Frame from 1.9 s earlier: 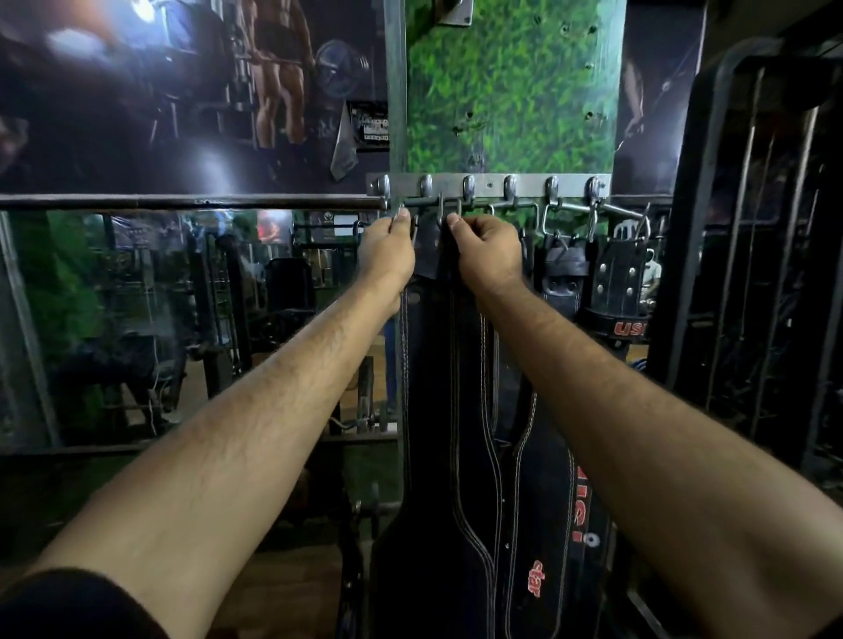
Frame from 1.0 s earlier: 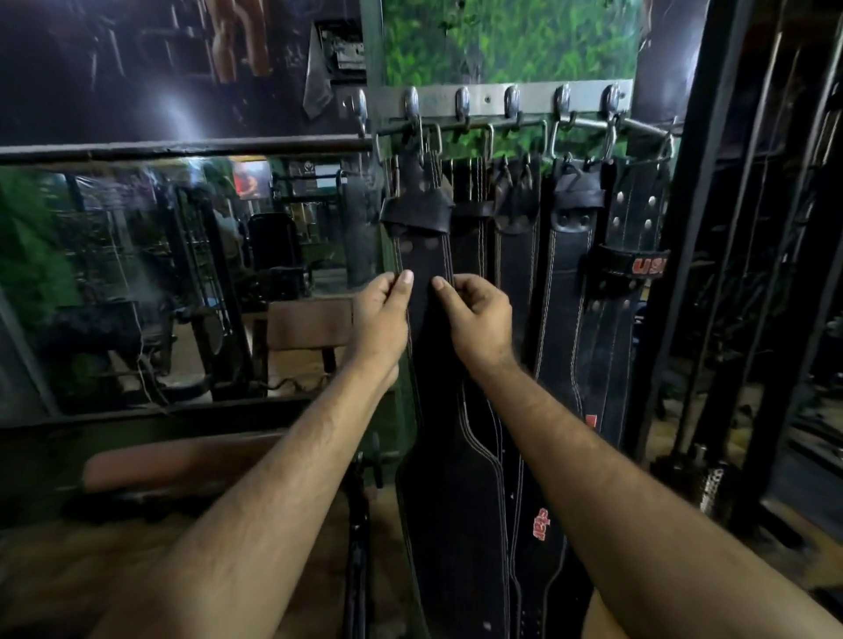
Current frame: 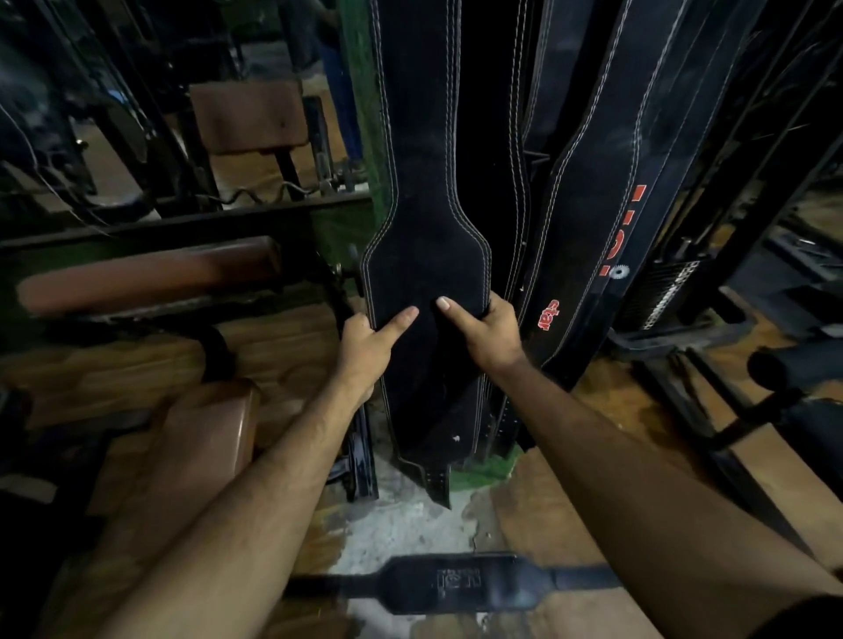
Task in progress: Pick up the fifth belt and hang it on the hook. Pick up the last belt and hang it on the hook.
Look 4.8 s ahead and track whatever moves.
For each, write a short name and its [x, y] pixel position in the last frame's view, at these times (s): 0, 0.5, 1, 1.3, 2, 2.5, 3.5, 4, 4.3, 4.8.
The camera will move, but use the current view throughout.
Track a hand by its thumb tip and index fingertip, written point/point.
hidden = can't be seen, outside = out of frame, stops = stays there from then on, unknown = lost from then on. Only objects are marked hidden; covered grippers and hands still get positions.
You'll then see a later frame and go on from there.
black leather weightlifting belt with white stitching: [425, 277] [427, 271] [435, 292] stops
black leather weightlifting belt with embossed logo: [458, 582] [458, 582] [458, 582] [458, 582] [469, 573] [493, 569] [647, 518] [799, 595] [834, 611] [656, 492]
left hand: [415, 313]/[413, 303] [422, 362]/[414, 348] [450, 466]/[437, 477] [527, 526]/[531, 542] [557, 579]/[553, 570] [569, 584]/[562, 575] [695, 438]/[696, 450] outside outside [688, 422]/[663, 398]
right hand: [444, 302]/[448, 294] [435, 354]/[444, 345] [481, 463]/[492, 467] [537, 524]/[537, 534] [571, 582]/[567, 589] [581, 577]/[576, 580] [724, 390]/[697, 388] outside unknown

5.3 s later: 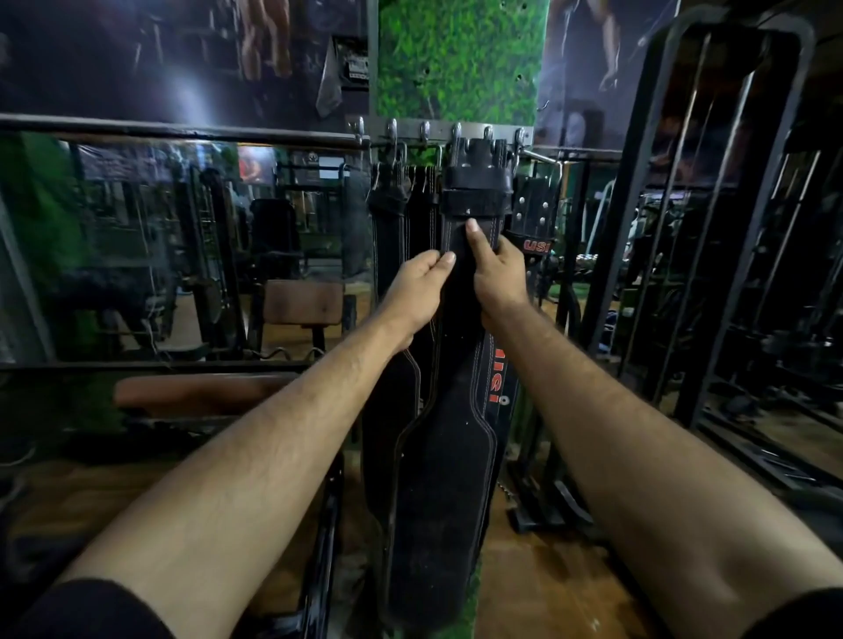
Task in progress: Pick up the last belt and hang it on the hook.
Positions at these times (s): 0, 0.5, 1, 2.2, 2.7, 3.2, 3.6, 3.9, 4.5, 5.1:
black leather weightlifting belt with white stitching: [391, 393] [391, 393] [391, 393] [391, 393] [391, 393] [391, 393] [387, 386] [387, 382] [371, 371] [335, 371]
black leather weightlifting belt with embossed logo: [445, 455] [454, 450] [426, 438] [347, 453] [338, 450] [387, 434] [444, 405] [433, 381] [410, 364] [400, 364]
left hand: [452, 256]/[460, 273] [442, 408]/[439, 416] [434, 225]/[441, 226] [351, 239]/[344, 249] [363, 255]/[365, 269] [396, 281]/[394, 286] [374, 206]/[370, 203] [377, 181]/[378, 192] [378, 161]/[371, 160] [345, 169]/[347, 169]
right hand: [464, 222]/[457, 250] [460, 214]/[455, 228] [453, 211]/[437, 235] [373, 474]/[381, 444] [382, 250]/[374, 267] [425, 243]/[424, 245] [431, 227]/[436, 227] [424, 217]/[430, 218] [433, 194]/[445, 181] [413, 186]/[428, 162]

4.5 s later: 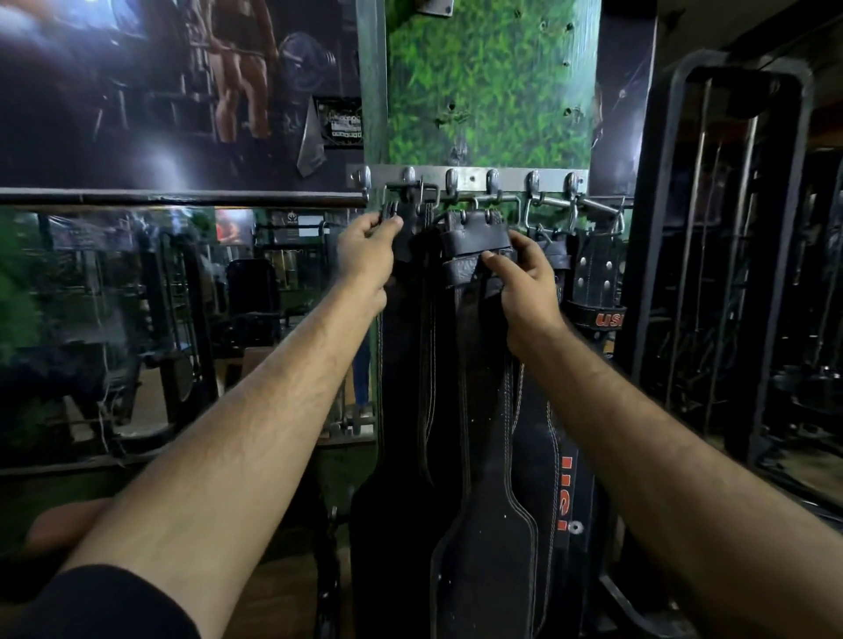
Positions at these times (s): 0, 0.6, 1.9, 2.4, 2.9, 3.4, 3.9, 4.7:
black leather weightlifting belt with white stitching: [394, 501] [345, 519] [366, 498] stops
black leather weightlifting belt with embossed logo: [485, 540] [472, 546] [444, 550] [432, 555] [432, 504] [441, 513] [423, 512] [436, 528]
left hand: [398, 217]/[385, 215] [352, 229]/[356, 230] [400, 206]/[395, 221] [390, 200]/[392, 219] [394, 178]/[397, 206] [415, 299]/[413, 294] [416, 483]/[408, 494] outside
right hand: [483, 259]/[496, 238] [458, 249]/[475, 215] [426, 256]/[453, 235] [427, 251]/[438, 222] [429, 225]/[440, 207] [427, 334]/[428, 324] [427, 490]/[436, 489] outside

